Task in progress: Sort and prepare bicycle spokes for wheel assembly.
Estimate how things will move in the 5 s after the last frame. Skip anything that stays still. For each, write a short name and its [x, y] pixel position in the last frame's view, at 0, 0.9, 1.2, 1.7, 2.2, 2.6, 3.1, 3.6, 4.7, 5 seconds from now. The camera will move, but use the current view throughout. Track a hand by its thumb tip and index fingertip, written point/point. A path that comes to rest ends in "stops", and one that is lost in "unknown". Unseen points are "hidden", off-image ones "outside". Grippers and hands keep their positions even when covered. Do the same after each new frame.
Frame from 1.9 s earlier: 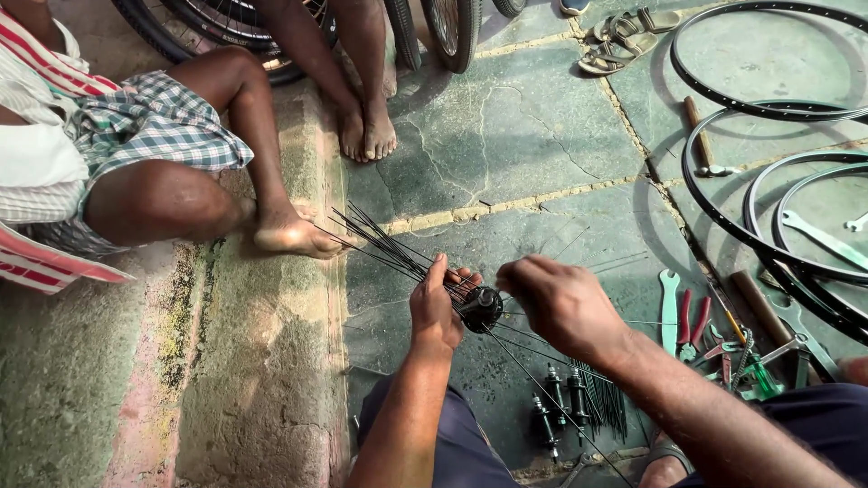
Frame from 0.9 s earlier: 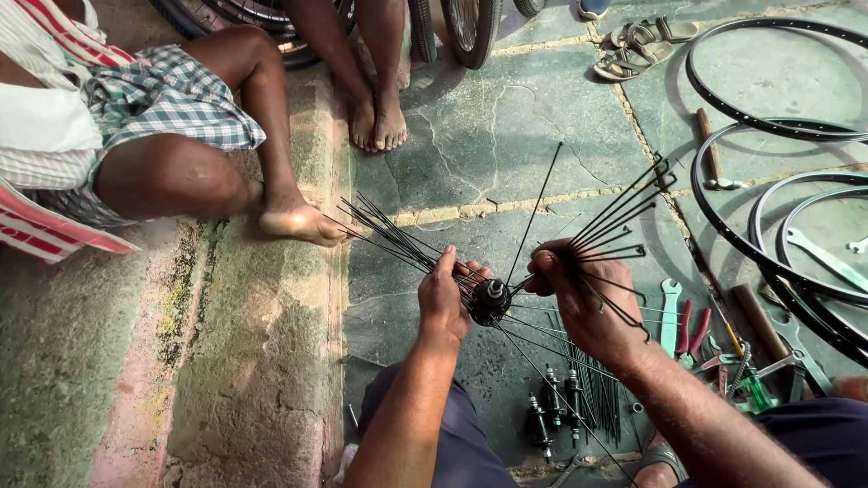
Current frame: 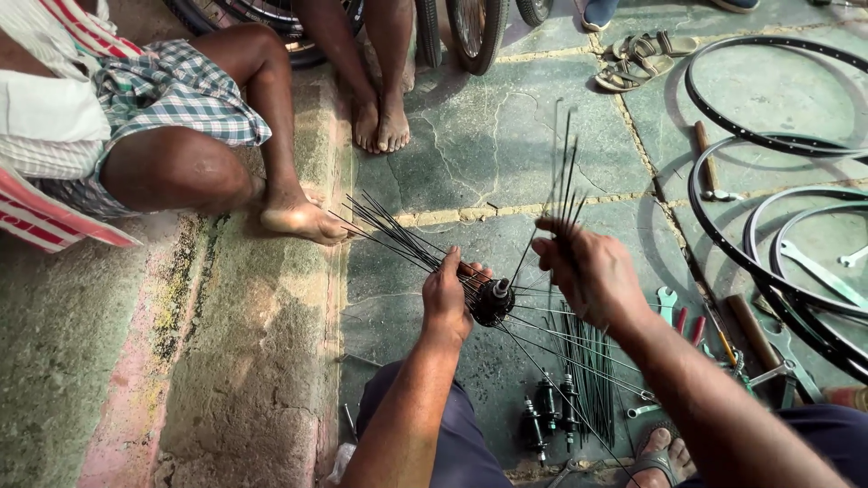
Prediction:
small bunch of black spokes: [564, 230] [556, 274] [556, 279] [555, 272] [606, 273] [617, 279] [568, 298] [570, 290] [629, 257] [710, 261]
right hand: [538, 243]/[537, 228] [524, 264]/[521, 267] [523, 275]/[518, 274] [527, 271]/[525, 267] [568, 270]/[561, 256] [584, 272]/[579, 252] [531, 281]/[534, 270] [528, 278]/[530, 279] [624, 245]/[594, 258] [725, 227]/[678, 261]

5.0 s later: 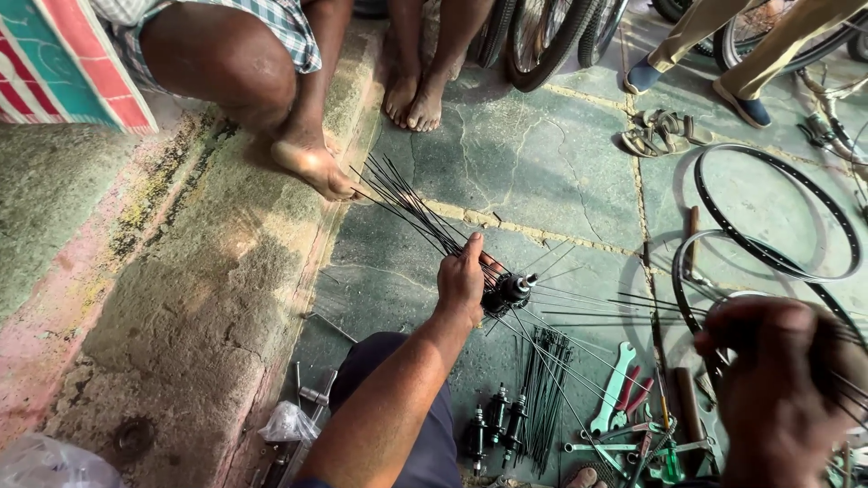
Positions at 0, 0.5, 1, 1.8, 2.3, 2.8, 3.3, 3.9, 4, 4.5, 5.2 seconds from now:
small bunch of black spokes: [773, 332] [741, 303] [698, 282] [723, 294] [707, 296] [704, 299] [686, 303] [663, 309] [662, 312] [618, 317] [637, 314]
right hand: [804, 307]/[736, 324] [735, 282]/[690, 296] [668, 258]/[658, 263] [681, 268]/[685, 245] [676, 269]/[676, 253] [672, 272]/[671, 257] [639, 293]/[625, 278] [669, 295]/[620, 294] [655, 296]/[614, 291] [592, 305]/[566, 307] [601, 306]/[591, 294]

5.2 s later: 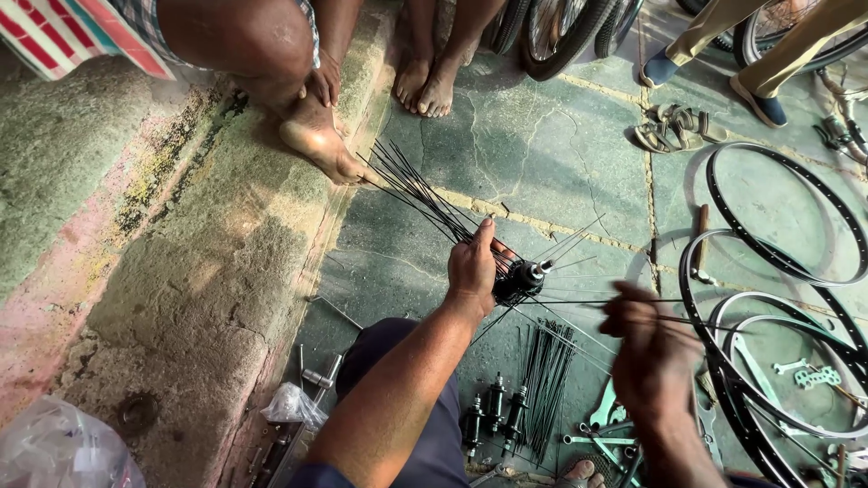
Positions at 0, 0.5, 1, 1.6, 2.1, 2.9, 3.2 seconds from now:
small bunch of black spokes: [651, 314] [671, 327] [621, 312] [619, 318] [590, 297] [588, 305] hidden
left hand: [486, 220]/[500, 248] [484, 218]/[500, 247] [483, 217]/[500, 248] [481, 218]/[498, 248] [482, 217]/[498, 248] [483, 217]/[498, 251] [505, 211]/[514, 228]
right hand: [615, 304]/[603, 292] [645, 315]/[618, 302] [595, 296]/[574, 284] [601, 301]/[578, 285] [565, 286]/[557, 280] [545, 319]/[540, 307] [598, 330]/[595, 309]

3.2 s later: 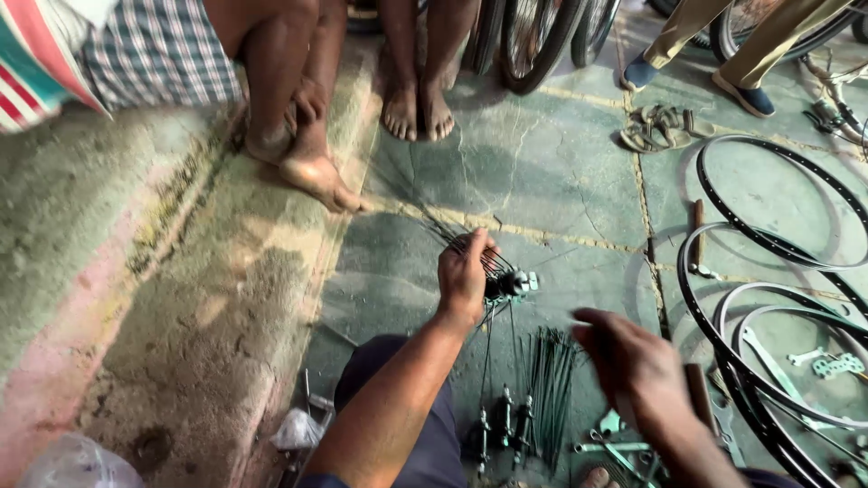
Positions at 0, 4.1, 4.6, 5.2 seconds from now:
bare black wheel hub: [503, 418] hidden hidden [571, 363]

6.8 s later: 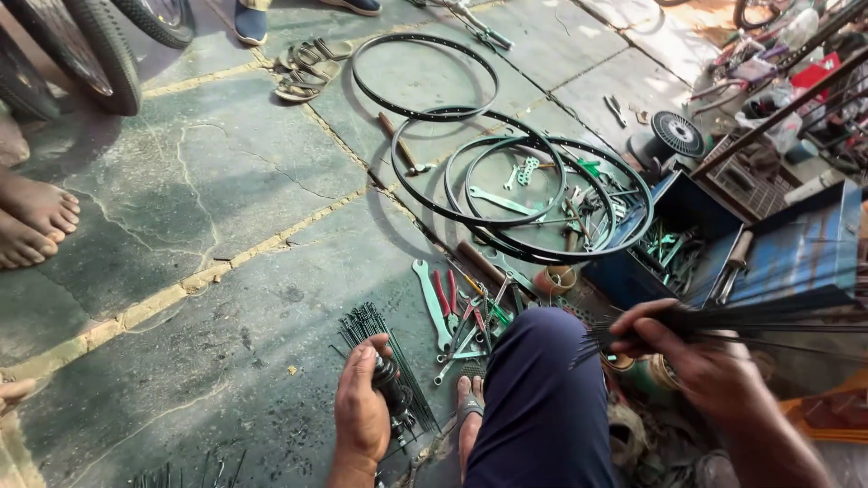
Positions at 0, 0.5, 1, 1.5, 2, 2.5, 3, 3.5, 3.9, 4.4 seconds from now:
bare black wheel hub: [387, 377] [380, 366] [338, 353] [340, 351] [341, 350] [321, 352] [314, 349] [304, 353] [304, 354] [309, 358]
thick bunch of black spokes: [705, 323] [630, 313] [478, 293] [454, 277] [412, 302] [435, 304] [403, 323] [392, 331] [389, 337] [357, 348]
left hand: [363, 349]/[382, 339] [390, 348]/[387, 334] [350, 340]/[345, 321] [354, 339]/[349, 320] [351, 342]/[349, 322] [330, 333]/[328, 318] [318, 332]/[315, 316] [303, 336]/[304, 320] stops
right hand: [644, 321]/[625, 321] [621, 302]/[601, 307] [448, 281]/[426, 288] [414, 278]/[404, 285] [375, 306]/[365, 295] [399, 311]/[394, 320] [377, 337]/[370, 337] [369, 346]/[364, 350] [363, 354]/[359, 353] [338, 372]/[337, 378]

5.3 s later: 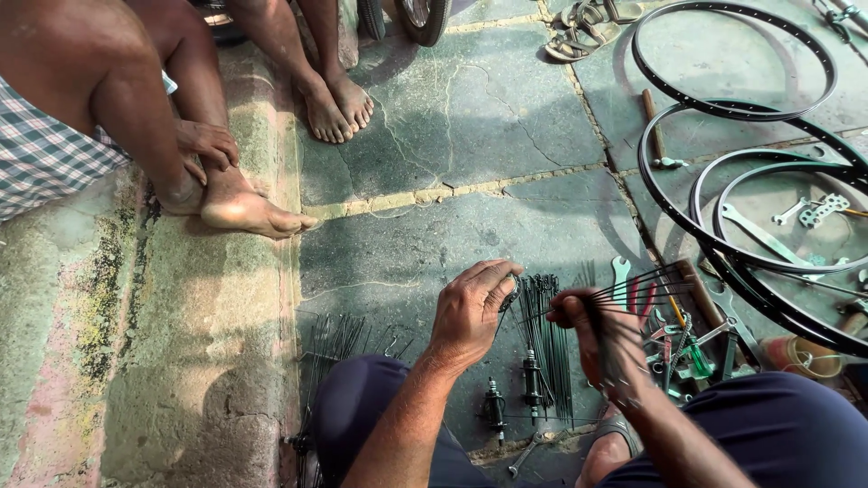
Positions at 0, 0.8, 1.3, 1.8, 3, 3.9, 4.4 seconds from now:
bare black wheel hub: [505, 293] [513, 291] [516, 291] [516, 290] [516, 289] [517, 289] [523, 295]
thick bunch of black spokes: [597, 304] [595, 303] [599, 294] [598, 295] [600, 279] outside [649, 305]
right hand: [570, 299]/[557, 299] [555, 293]/[549, 289] [565, 281]/[558, 268] [564, 281]/[556, 269] [565, 272]/[557, 264] [833, 349]/[824, 349] [608, 282]/[592, 280]

